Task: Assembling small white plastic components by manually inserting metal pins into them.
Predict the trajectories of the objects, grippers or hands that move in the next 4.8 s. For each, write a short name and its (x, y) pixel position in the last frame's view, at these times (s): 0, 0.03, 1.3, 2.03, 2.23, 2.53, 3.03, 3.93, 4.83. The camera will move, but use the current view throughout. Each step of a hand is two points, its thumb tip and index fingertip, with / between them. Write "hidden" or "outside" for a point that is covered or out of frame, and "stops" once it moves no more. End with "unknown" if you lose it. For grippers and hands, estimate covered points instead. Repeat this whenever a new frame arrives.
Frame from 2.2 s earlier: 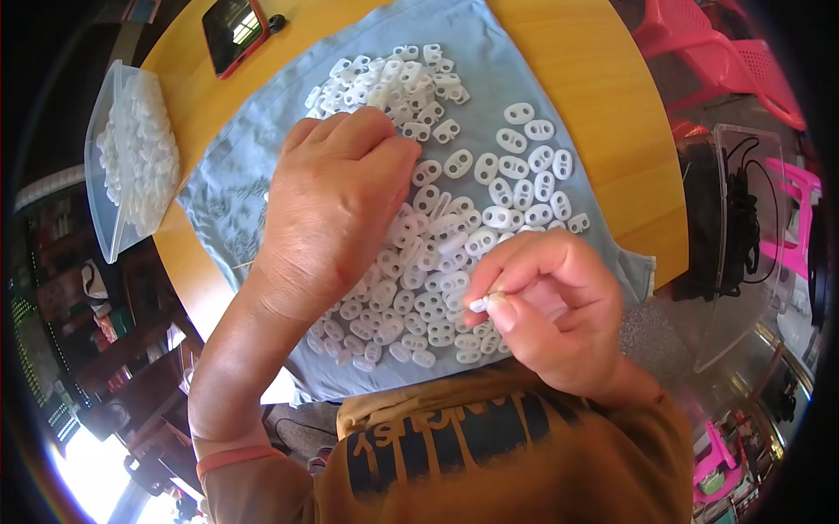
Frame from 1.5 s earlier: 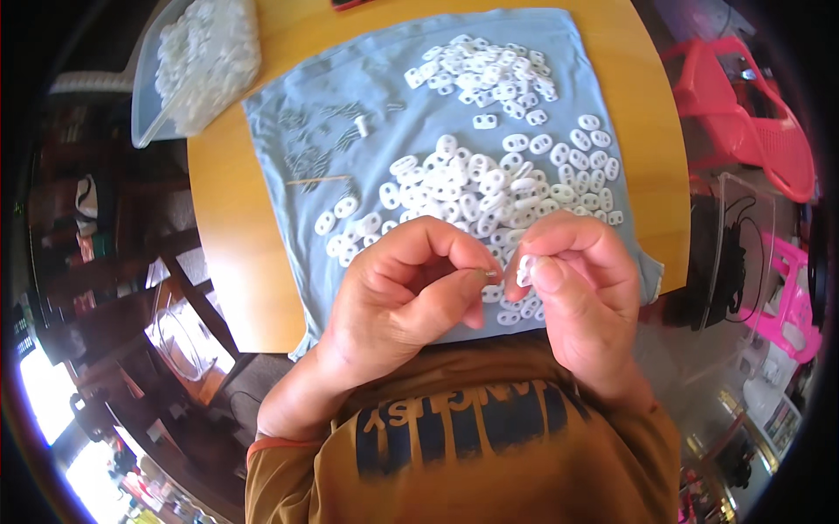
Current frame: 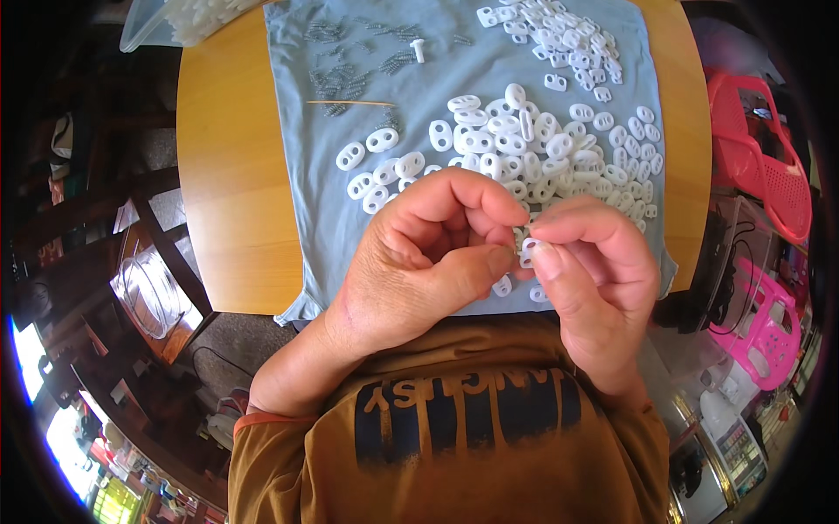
small white two-hole plastic insert: (528, 253) (528, 253) (519, 245) (523, 247) (528, 240) (524, 233) (515, 239) (582, 210) (596, 213)
left hand: (509, 259)/(514, 213) (508, 258)/(512, 213) (492, 249)/(512, 227) (500, 255)/(518, 226) (502, 257)/(508, 211) (502, 257)/(496, 219) (492, 259)/(496, 233) (437, 80)/(448, 66) (443, 50)/(447, 39)
right hand: (541, 257)/(541, 230) (540, 258)/(541, 231) (538, 248)/(538, 230) (539, 252)/(545, 239) (540, 246)/(540, 232) (538, 240)/(541, 224) (536, 240)/(533, 224) (595, 221)/(596, 190) (609, 220)/(606, 189)

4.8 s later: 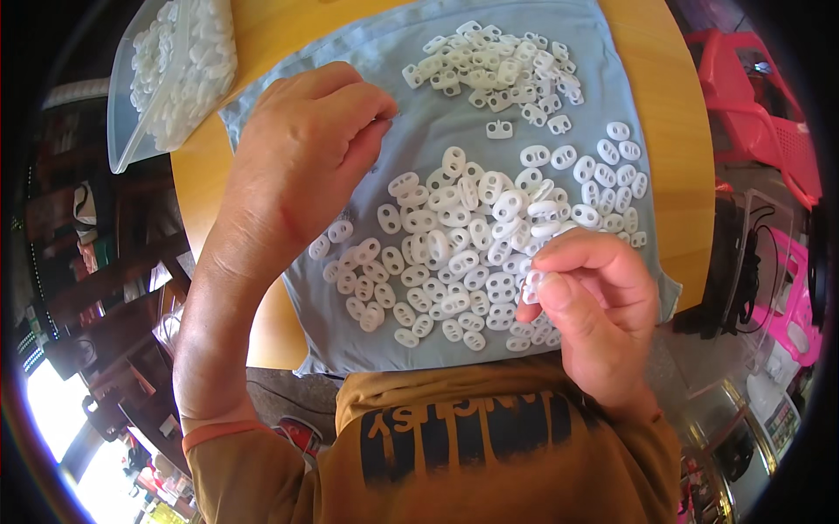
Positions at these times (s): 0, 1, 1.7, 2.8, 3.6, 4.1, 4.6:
small white two-hole plastic insert: (534, 287) (498, 305) (452, 348) (448, 338) stops
small metal spring: hidden (412, 275) (443, 350) (437, 340) hidden hidden hidden
left hand: (373, 129)/(376, 115) (398, 281)/(395, 268) (424, 356)/(429, 334) (418, 340)/(439, 323) (425, 345)/(438, 327) (424, 345)/(422, 291) (425, 343)/(417, 310)
right hand: (551, 291)/(545, 258) (520, 315)/(508, 275) (471, 356)/(454, 332) (464, 343)/(451, 333) (463, 345)/(444, 337) (466, 339)/(453, 333) (466, 342)/(446, 334)

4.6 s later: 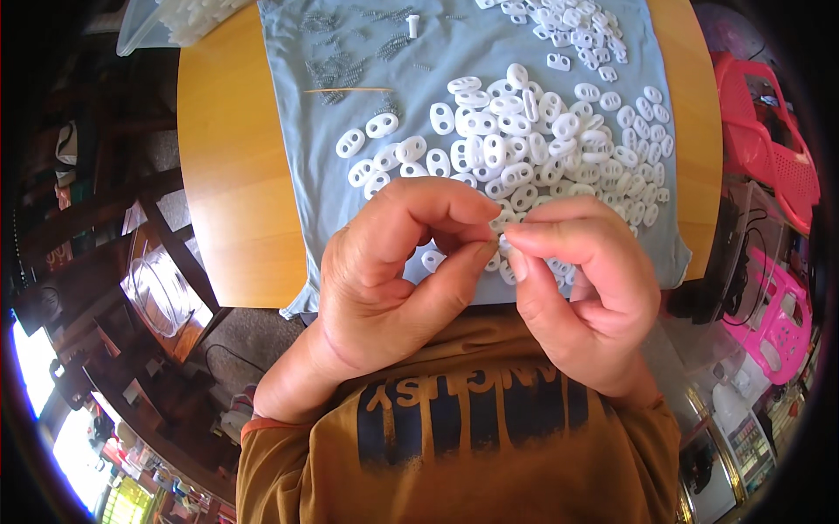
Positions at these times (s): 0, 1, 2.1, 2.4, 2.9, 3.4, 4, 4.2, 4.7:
small white two-hole plastic insert: (505, 244) (513, 238) (518, 229) (542, 228) (528, 228) (517, 229) (287, 217) (281, 209) (273, 205)
small metal spring: hidden hidden (504, 229) (527, 227) (517, 228) (507, 231) (277, 213) (277, 202) (274, 196)
left hand: (475, 256)/(481, 206) (488, 255)/(490, 201) (483, 237)/(498, 220) (499, 241)/(517, 217) (498, 261)/(509, 218) (491, 254)/(484, 235) (275, 226)/(282, 210) (266, 217)/(275, 206) (261, 209)/(273, 189)
right hand: (525, 255)/(517, 233) (529, 252)/(527, 226) (534, 252)/(539, 220) (553, 246)/(565, 218) (547, 250)/(554, 219) (526, 247)/(533, 225) (601, 450)/(618, 412) unknown

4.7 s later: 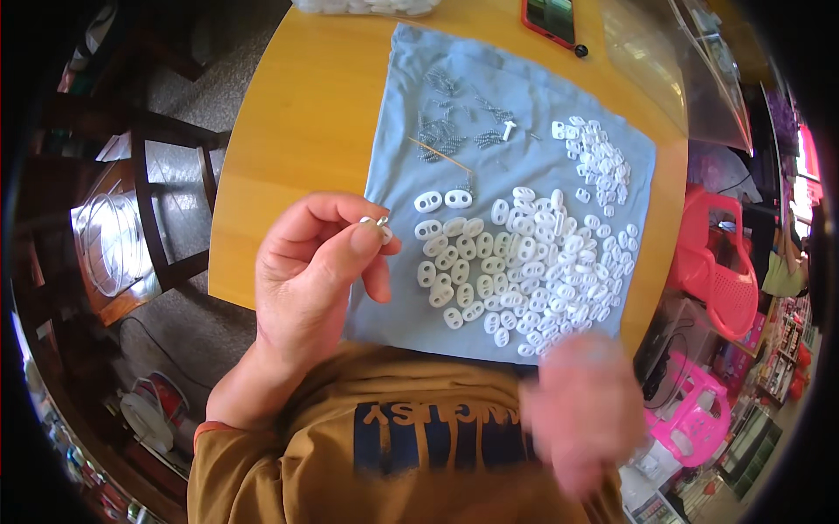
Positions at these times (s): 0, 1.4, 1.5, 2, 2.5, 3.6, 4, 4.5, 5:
small white two-hole plastic insert: (378, 229) (469, 283) (464, 282) (476, 287) (472, 281) (477, 284) (486, 293) stops
small metal spring: (381, 221) (479, 282) (475, 281) (491, 289) (488, 282) (489, 289) hidden hidden hidden
white oval two-hole plastic shell: hidden (493, 280) (499, 278) (507, 270) (504, 271) (500, 275) stops
left hand: (368, 228)/(378, 214) (461, 288)/(469, 271) (457, 289)/(466, 273) (471, 298)/(479, 281) (471, 286)/(477, 276) (474, 305)/(473, 258) (474, 312)/(491, 250) (477, 310)/(492, 257) (461, 314)/(486, 297)
right hand: (522, 424)/(536, 399) (512, 299)/(505, 274) (517, 299)/(510, 270) (520, 294)/(521, 266) (506, 298)/(519, 273) (505, 296)/(517, 277) (511, 297)/(518, 273) (511, 297)/(517, 275) (507, 302)/(513, 279)

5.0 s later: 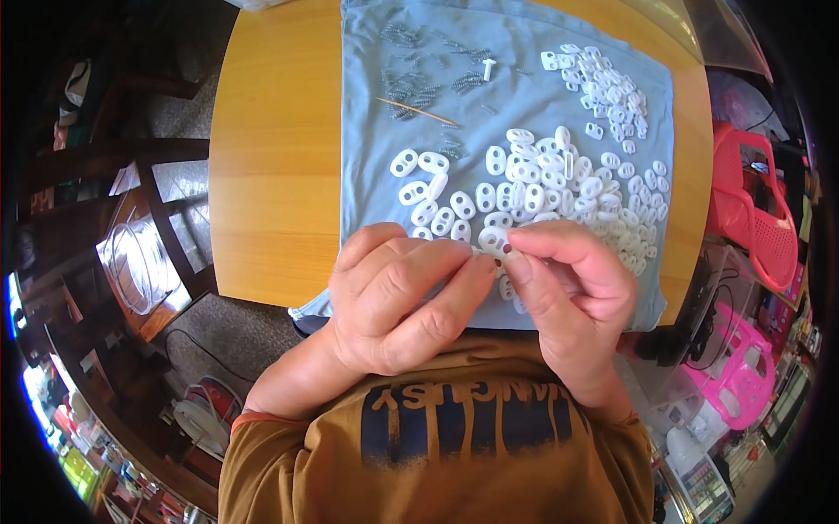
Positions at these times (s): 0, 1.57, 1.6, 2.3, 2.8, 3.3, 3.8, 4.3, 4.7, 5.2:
small white two-hole plastic insert: (488, 261) (477, 278) (476, 272) (477, 248) (482, 248) (480, 251) (485, 256) (486, 271) (486, 268) (496, 270)
small metal spring: hidden (489, 269) (489, 268) (496, 246) (499, 245) hidden hidden hidden hidden hidden
white oval two-hole plastic shell: (497, 241) (519, 239) (518, 239) (517, 231) (516, 232) (502, 241) (503, 245) (499, 257) stops
left hand: (464, 284)/(484, 262) (462, 288)/(463, 270) (466, 287)/(463, 265) (478, 271)/(472, 223) (485, 269)/(474, 224) (487, 278)/(474, 230) (480, 280)/(488, 214) (482, 290)/(493, 222) stops
right hand: (514, 265)/(515, 237) (537, 248)/(535, 223) (538, 247)/(535, 222) (544, 232)/(531, 208) (530, 249)/(535, 221) (516, 256)/(520, 235) (516, 258)/(520, 238) (514, 268)/(513, 243) (515, 276)/(511, 245) (522, 270)/(515, 239)

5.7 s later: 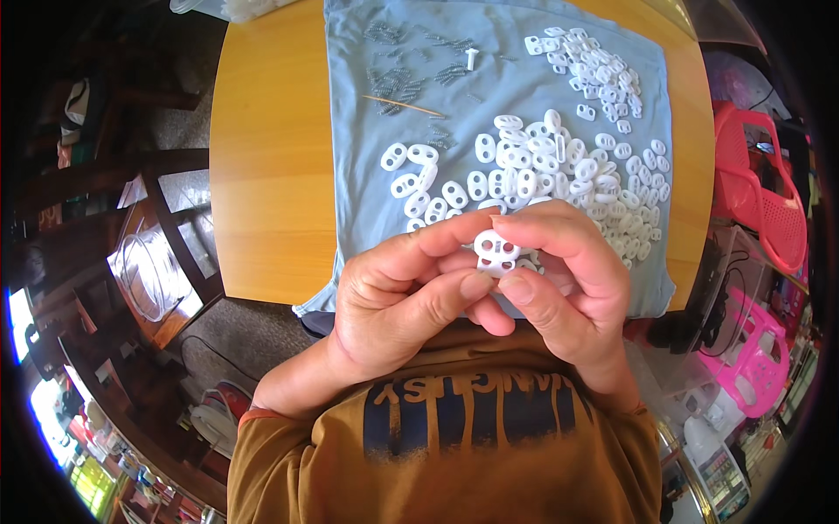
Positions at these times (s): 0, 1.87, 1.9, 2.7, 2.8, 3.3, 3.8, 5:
small white two-hole plastic insert: (496, 265) (503, 280) (502, 281) (505, 300) (508, 295) (522, 314) (517, 314) (492, 337)
white oval two-hole plastic shell: (497, 246) (496, 261) (495, 261) (501, 282) (507, 276) (520, 298) (516, 302) (485, 326)
left hand: (475, 286)/(485, 207) (473, 292)/(491, 228) (472, 291)/(490, 227) (466, 317)/(486, 244) (470, 316)/(489, 238) (486, 320)/(514, 247) (492, 317)/(520, 261) (475, 338)/(479, 281)
right hand: (509, 276)/(505, 220) (502, 296)/(499, 230) (503, 296)/(499, 230) (509, 314)/(509, 259) (513, 309)/(514, 254) (517, 323)/(535, 273) (513, 323)/(525, 279) (498, 349)/(481, 309)

